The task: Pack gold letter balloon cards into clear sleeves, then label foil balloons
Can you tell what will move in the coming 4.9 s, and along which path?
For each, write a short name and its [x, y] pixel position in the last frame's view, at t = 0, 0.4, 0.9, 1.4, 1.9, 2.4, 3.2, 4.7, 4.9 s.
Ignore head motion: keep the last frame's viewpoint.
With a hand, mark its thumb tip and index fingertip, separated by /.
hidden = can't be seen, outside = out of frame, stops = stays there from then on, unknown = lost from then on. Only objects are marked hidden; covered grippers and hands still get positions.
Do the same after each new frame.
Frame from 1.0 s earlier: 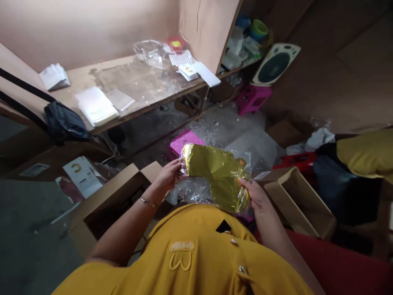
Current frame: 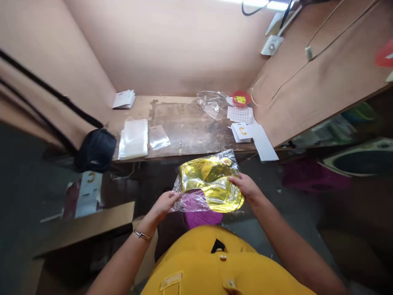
gold foil balloon stack: [212, 180] [195, 135] [193, 132] [194, 138] [198, 139] stops
clear plastic balloon wrapper: [206, 184] [190, 139] [189, 137] [192, 143] [195, 142] stops
left hand: [183, 194]/[177, 201] [167, 141]/[169, 147] [180, 130]/[181, 132] unknown
right hand: [227, 179]/[228, 176] [209, 132]/[212, 134] [210, 132]/[214, 135] [210, 137]/[211, 139] [208, 139]/[207, 139] [204, 124]/[203, 123] [203, 127]/[203, 127] [206, 133]/[205, 129] [212, 133]/[212, 136]

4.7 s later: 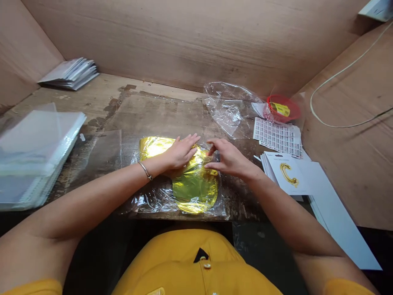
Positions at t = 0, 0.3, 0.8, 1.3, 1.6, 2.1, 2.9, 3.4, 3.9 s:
left hand: [195, 150]/[200, 140] [193, 160]/[200, 152] [193, 171]/[199, 159] [196, 179]/[201, 162] [195, 175]/[199, 157] [163, 156]/[156, 154] [165, 163]/[162, 156] stops
right hand: [207, 162]/[207, 153] [220, 169]/[219, 174] [216, 185]/[219, 192] [225, 205]/[228, 212] [263, 192]/[254, 186] [225, 175]/[223, 166] [238, 160]/[243, 164] [228, 185]/[227, 163] [223, 164]/[227, 162]

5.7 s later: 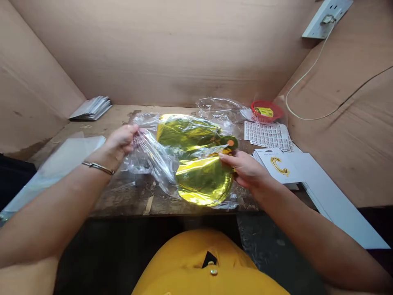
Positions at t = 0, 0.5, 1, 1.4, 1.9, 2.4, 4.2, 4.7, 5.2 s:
gold foil balloon stack: [198, 157] [195, 173] [188, 170] stops
clear plastic balloon wrapper: [166, 156] [192, 162] [248, 177] [234, 183] [259, 201] hidden hidden hidden hidden
right hand: [215, 157]/[214, 156] [205, 179]/[204, 181] [238, 199]/[234, 179] [231, 221]/[229, 192] [271, 198]/[263, 188] [251, 224]/[262, 195] unknown

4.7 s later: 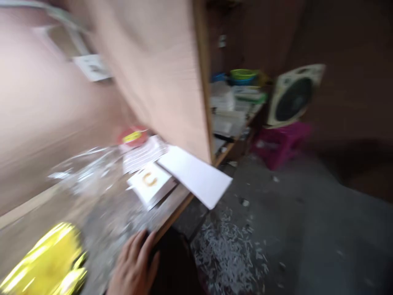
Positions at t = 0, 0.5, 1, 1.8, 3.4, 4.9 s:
wrinkled empty clear plastic bag: [89, 170] [89, 170] [89, 170] [81, 183] [58, 190] [18, 206]

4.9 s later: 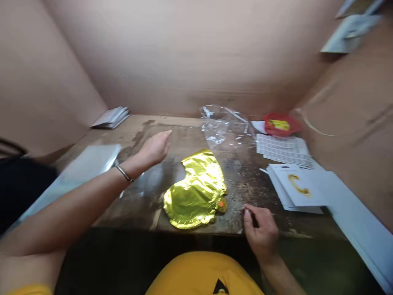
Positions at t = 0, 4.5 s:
left hand: [171, 143]/[173, 131] [354, 284]/[351, 266]
right hand: [249, 213]/[246, 208] outside

